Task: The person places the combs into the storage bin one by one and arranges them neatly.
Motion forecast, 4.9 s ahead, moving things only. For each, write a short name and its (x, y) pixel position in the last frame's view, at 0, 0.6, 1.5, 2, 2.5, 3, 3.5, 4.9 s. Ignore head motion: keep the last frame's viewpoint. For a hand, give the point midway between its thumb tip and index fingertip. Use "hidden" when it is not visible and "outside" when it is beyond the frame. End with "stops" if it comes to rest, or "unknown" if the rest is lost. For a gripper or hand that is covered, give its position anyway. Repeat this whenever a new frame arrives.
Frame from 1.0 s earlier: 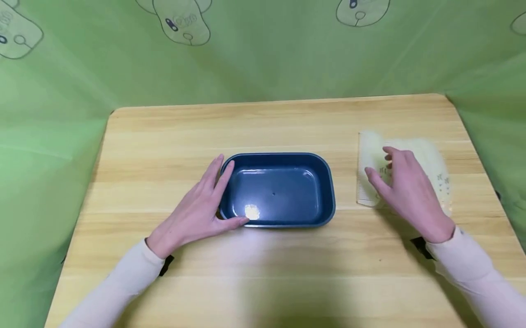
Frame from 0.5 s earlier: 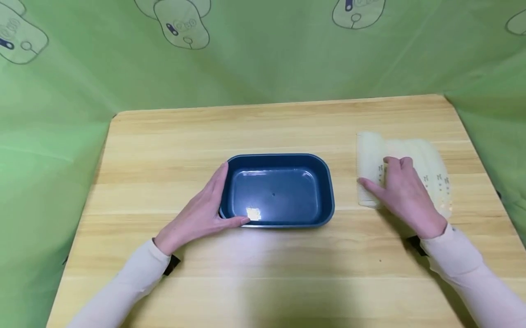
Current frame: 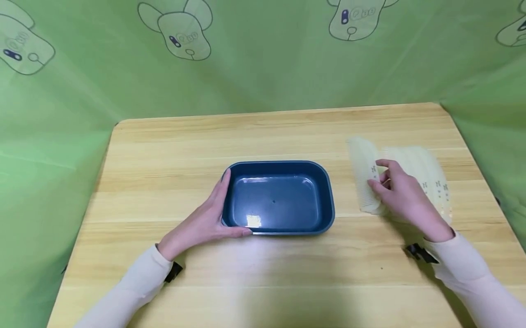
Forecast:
pale translucent comb: (366, 174) (346, 162) (300, 182) (288, 192) (282, 199) (281, 204) (280, 210) (275, 215)
right hand: (384, 171) (371, 163) (328, 179) (318, 187) (309, 192) (306, 195) (303, 200) (299, 209)

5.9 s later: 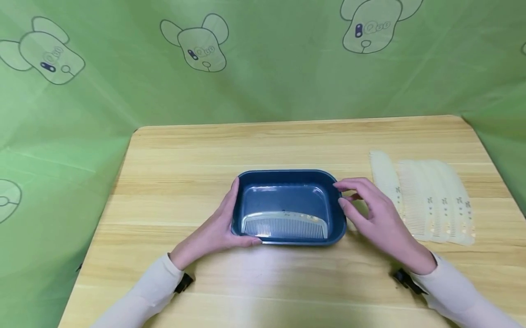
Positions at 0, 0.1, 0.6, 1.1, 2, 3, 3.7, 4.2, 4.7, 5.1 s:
pale translucent comb: (385, 183) (385, 183) (385, 183) (385, 186) (384, 186) (370, 176) (331, 186) (316, 191) (303, 198) (296, 200)
right hand: (348, 194) (353, 192) (383, 186) (397, 192) (401, 191) (396, 182) (362, 189) (345, 193) (335, 198) (327, 198)

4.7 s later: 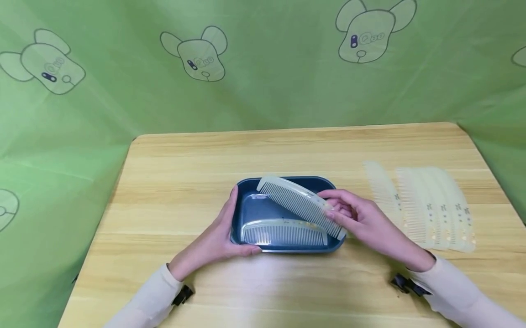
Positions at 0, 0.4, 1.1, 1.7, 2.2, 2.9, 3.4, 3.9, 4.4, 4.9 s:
pale translucent comb: (302, 204) (295, 206) (289, 220) (285, 232) stops
right hand: (334, 204) (325, 204) (315, 215) (311, 219) (309, 222) (309, 223) (308, 223) (310, 223) (326, 220) (346, 216)

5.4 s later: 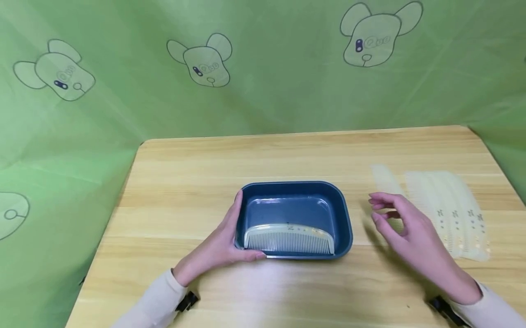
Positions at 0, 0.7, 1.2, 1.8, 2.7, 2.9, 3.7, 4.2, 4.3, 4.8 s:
pale translucent comb: (392, 195) (392, 195) (394, 203) (389, 201) (384, 197) (384, 199) (375, 190) (365, 185) (362, 185) (350, 194)
right hand: (382, 206) (404, 206) (410, 207) (408, 204) (406, 199) (407, 199) (403, 195) (394, 193) (391, 194) (380, 199)

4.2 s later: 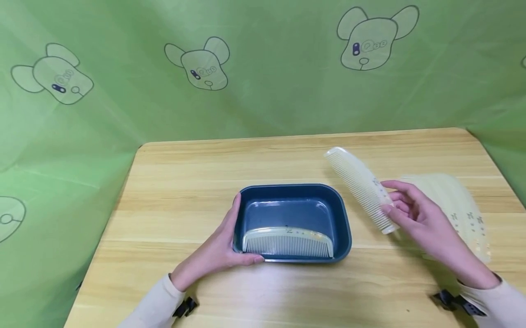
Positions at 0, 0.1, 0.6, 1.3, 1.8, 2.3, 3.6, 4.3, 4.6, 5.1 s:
pale translucent comb: (362, 189) (360, 188) (347, 197) (322, 210) (313, 213) (305, 219) (290, 242) stops
right hand: (393, 196) (390, 196) (378, 202) (356, 212) (346, 215) (337, 219) (315, 230) stops

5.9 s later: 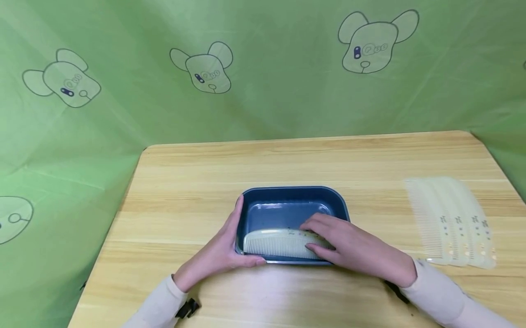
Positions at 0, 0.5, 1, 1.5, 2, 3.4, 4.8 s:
pale translucent comb: (429, 220) (429, 220) (429, 220) (429, 220) (429, 220) (429, 219) (402, 205)
right hand: (315, 238) (321, 232) (342, 227) (362, 226) (393, 218) (443, 223) (431, 207)

